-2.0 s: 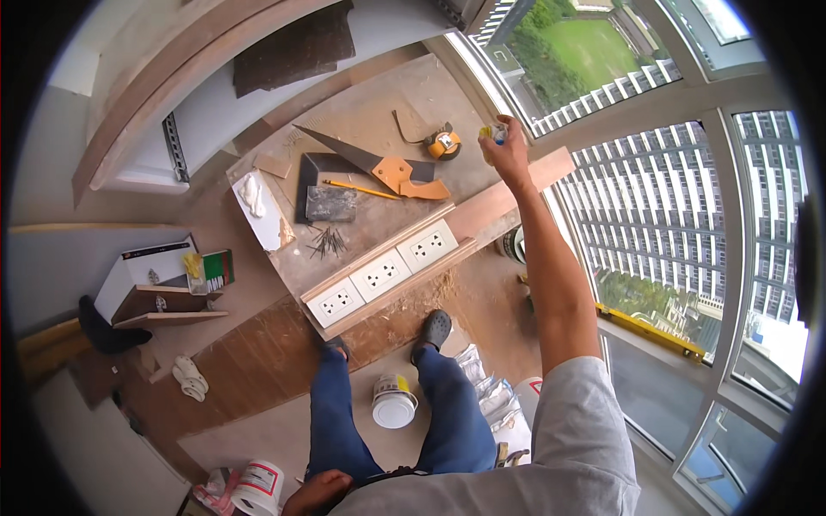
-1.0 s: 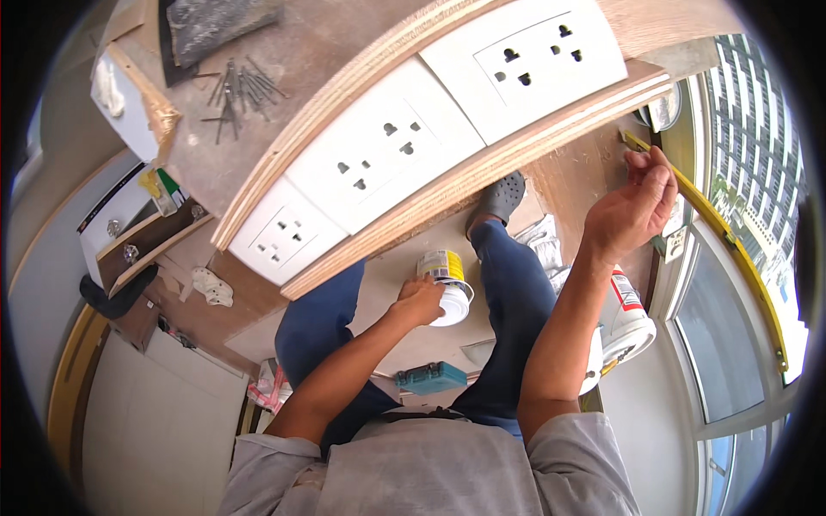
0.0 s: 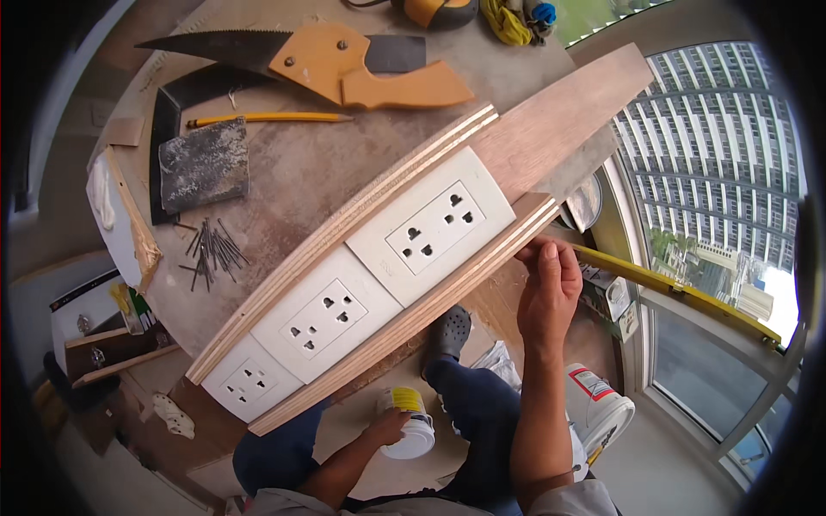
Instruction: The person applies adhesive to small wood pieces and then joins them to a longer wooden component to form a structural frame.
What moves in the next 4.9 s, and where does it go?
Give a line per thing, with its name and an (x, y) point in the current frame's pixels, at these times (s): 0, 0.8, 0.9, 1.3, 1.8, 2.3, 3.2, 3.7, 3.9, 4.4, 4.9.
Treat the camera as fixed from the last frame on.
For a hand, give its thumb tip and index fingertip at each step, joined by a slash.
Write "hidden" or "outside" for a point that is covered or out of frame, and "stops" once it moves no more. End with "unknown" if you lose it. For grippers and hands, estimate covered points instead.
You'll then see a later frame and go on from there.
white socket plate: (248, 382) (248, 382) (248, 382) (248, 382) (248, 382) (248, 382) (248, 382) (248, 382) (248, 382) (248, 382) (250, 365)
left hand: (403, 431)/(408, 414) (410, 372)/(405, 336) (413, 383)/(408, 342) (258, 470)/(188, 438) (277, 408)/(160, 328) (232, 430)/(132, 337) (212, 369)/(203, 332) (262, 395)/(217, 333) (245, 383)/(199, 327) (211, 372)/(214, 345) (218, 347)/(233, 326)
right hand: (550, 242)/(531, 235) (687, 219)/(678, 186) (685, 221)/(677, 189) (491, 333)/(511, 291) (445, 293)/(437, 243) (469, 250)/(482, 189) (402, 274)/(372, 240) (402, 267)/(377, 233) (405, 270)/(379, 239) (526, 119)/(528, 100) (486, 133)/(497, 101)

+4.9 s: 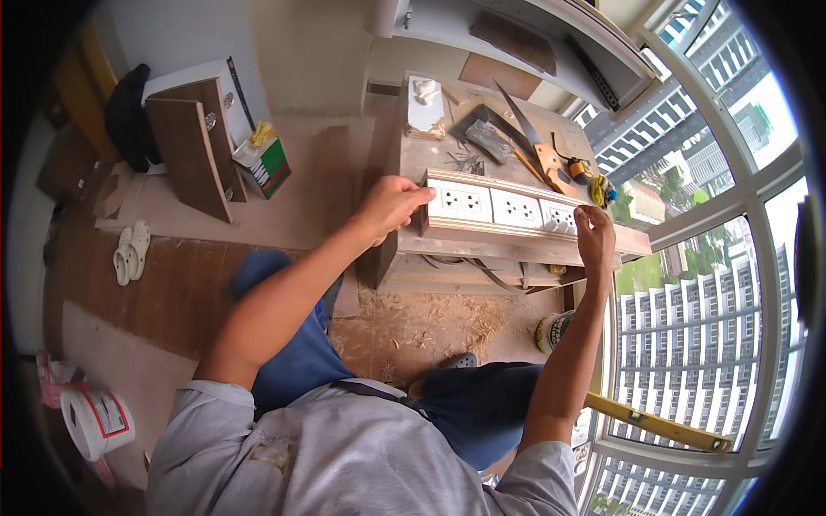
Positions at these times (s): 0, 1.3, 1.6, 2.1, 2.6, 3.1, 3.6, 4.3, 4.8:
white socket plate: (460, 201) (429, 140) (421, 131) (448, 155) (447, 65) (424, 26) (436, 20) stops
white socket plate: (516, 209) (507, 200) (520, 202) (527, 130) (531, 72) (477, 27) (460, 23) stops
white socket plate: (559, 218) (559, 218) (559, 218) (559, 218) (559, 218) (559, 218) (559, 218) (566, 197) (523, 44)
left hand: (438, 186)/(427, 198) (392, 139)/(394, 150) (391, 138)/(399, 143) (421, 156)/(422, 165) (437, 73)/(436, 80) (434, 24)/(432, 28) (429, 23)/(425, 31) (382, 164)/(378, 152) (386, 187)/(384, 168)
right hand: (580, 207)/(583, 207) (486, 198)/(510, 196) (504, 191)/(507, 194) (540, 125)/(550, 139) (529, 74)/(534, 76) (479, 27)/(482, 26) (525, 115)/(537, 121) (553, 203)/(581, 197) (508, 50)/(534, 48)

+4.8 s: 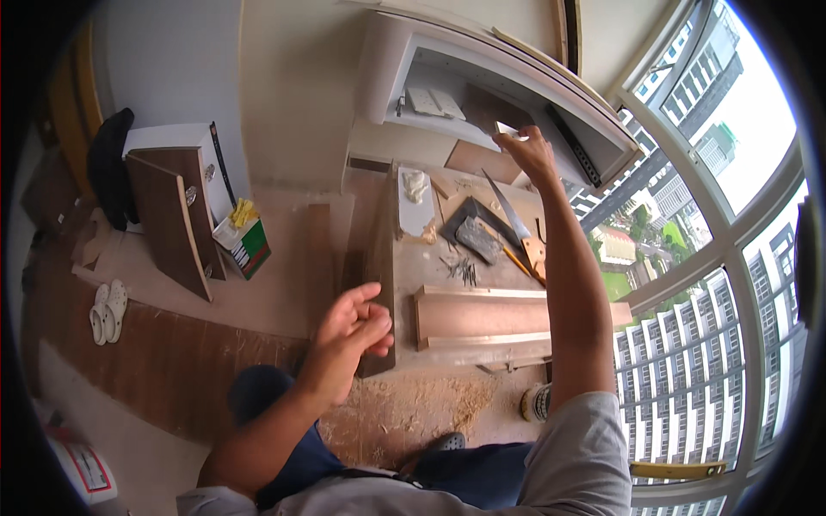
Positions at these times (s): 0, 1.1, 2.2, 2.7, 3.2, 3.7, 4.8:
white socket plate: (510, 130) (480, 116) stops
short plywood strip: (506, 341) (506, 341) (507, 329) (541, 331) (550, 358) (562, 352) (518, 360)
long plywood board: (527, 317) (527, 317) (527, 327) (520, 327) (558, 335) (552, 341) (522, 335)
left hand: (382, 315)/(376, 285) (408, 294)/(406, 269) (404, 324)/(415, 301) (419, 333)/(422, 322) (410, 346)/(412, 327) (419, 345)/(425, 307) (415, 349)/(419, 300)
right hand: (495, 137)/(518, 131) (566, 334)/(568, 317) (554, 332)/(553, 318) (581, 340)/(582, 325) (565, 353)/(566, 342) (586, 357)/(589, 347) (548, 347)/(548, 335)

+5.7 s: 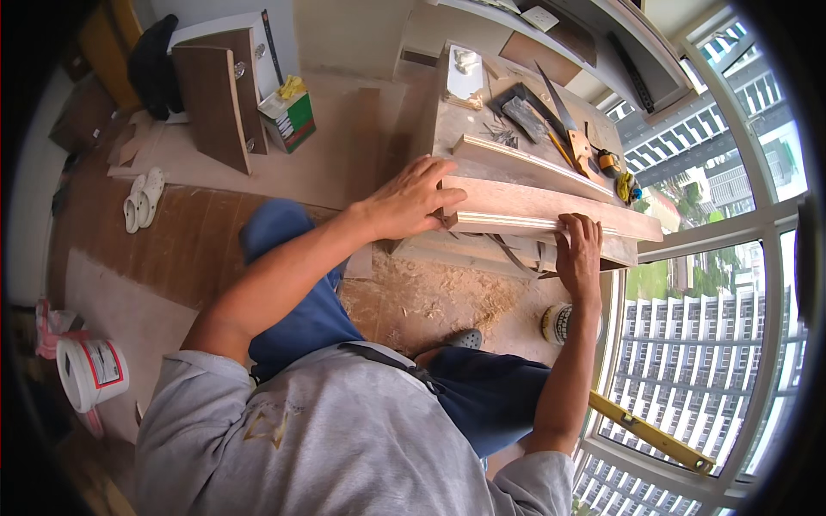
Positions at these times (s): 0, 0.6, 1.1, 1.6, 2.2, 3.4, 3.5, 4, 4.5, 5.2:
short plywood strip: (529, 224) (541, 230) (605, 149) (549, 160) (532, 171) (530, 170) (532, 171) (528, 170) (538, 173) (549, 177)
left hand: (441, 221)/(462, 193) (451, 216)/(464, 196) (444, 179)/(445, 167) (469, 180)/(469, 164) (469, 176)/(451, 176) (462, 168)/(469, 146) (462, 168)/(470, 146) (461, 168)/(471, 150) (459, 167)/(468, 149) (444, 162)/(451, 146)
right hand: (560, 234)/(563, 213) (562, 237)/(570, 215) (614, 204)/(628, 168) (584, 204)/(585, 159) (567, 203)/(562, 162) (564, 203)/(560, 161) (563, 202)/(560, 160) (562, 201)/(559, 159) (553, 195)/(557, 156) (616, 215)/(621, 199)

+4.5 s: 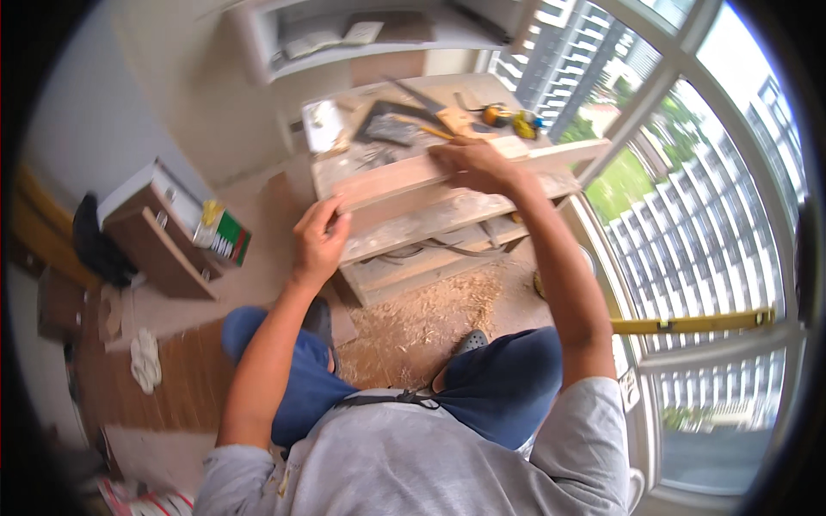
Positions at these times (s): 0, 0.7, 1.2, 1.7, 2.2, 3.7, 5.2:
short plywood strip: (419, 172) (445, 166) (441, 168) (412, 171) (395, 126) (396, 124) (569, 242)
short plywood strip: (371, 180) (371, 180) (371, 180) (371, 180) (371, 180) (376, 171) (564, 246)
long plywood board: (445, 191) (476, 182) (470, 182) (462, 185) (465, 176) (444, 183) (567, 230)
left hand: (346, 212)/(343, 193) (337, 214)/(334, 198) (338, 214)/(334, 200) (348, 214)/(344, 197) (355, 215)/(339, 179) (350, 224)/(326, 183) (396, 317)/(405, 297)
right hand: (450, 180)/(433, 144) (525, 156)/(520, 139) (526, 157)/(522, 143) (494, 160)/(487, 127) (465, 142)/(452, 111) (457, 130)/(442, 103) (599, 353)/(599, 348)

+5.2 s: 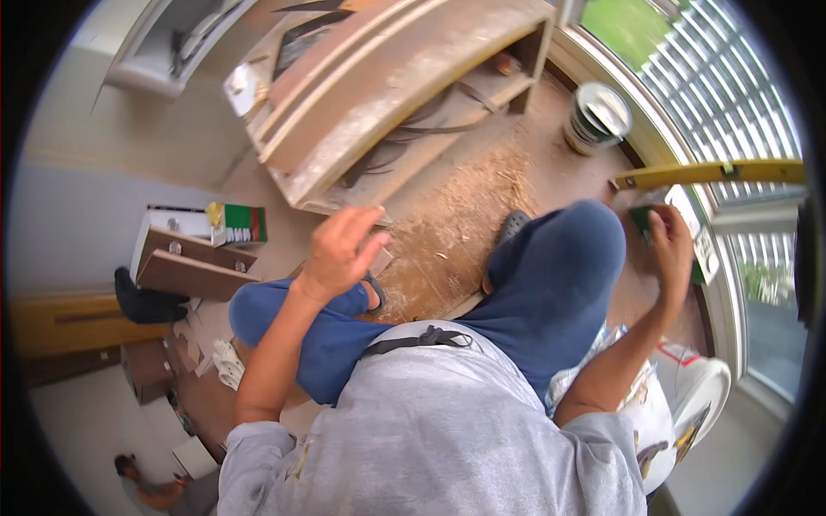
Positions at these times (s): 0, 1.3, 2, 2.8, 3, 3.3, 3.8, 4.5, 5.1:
left hand: (371, 238)/(370, 213) (402, 265)/(408, 242) (385, 273)/(390, 250) (332, 263)/(338, 254) (211, 257)/(236, 238) (215, 329)/(223, 327) (303, 418)/(309, 416) (369, 367)/(378, 364) (418, 366)/(424, 363)
right hand: (648, 205)/(648, 198) (628, 306)/(630, 305) (593, 297)/(596, 293) (556, 250)/(556, 248) (549, 251)/(548, 250) (496, 236)/(500, 237) (543, 169)/(535, 172) (407, 223)/(401, 217) (423, 229)/(419, 221)

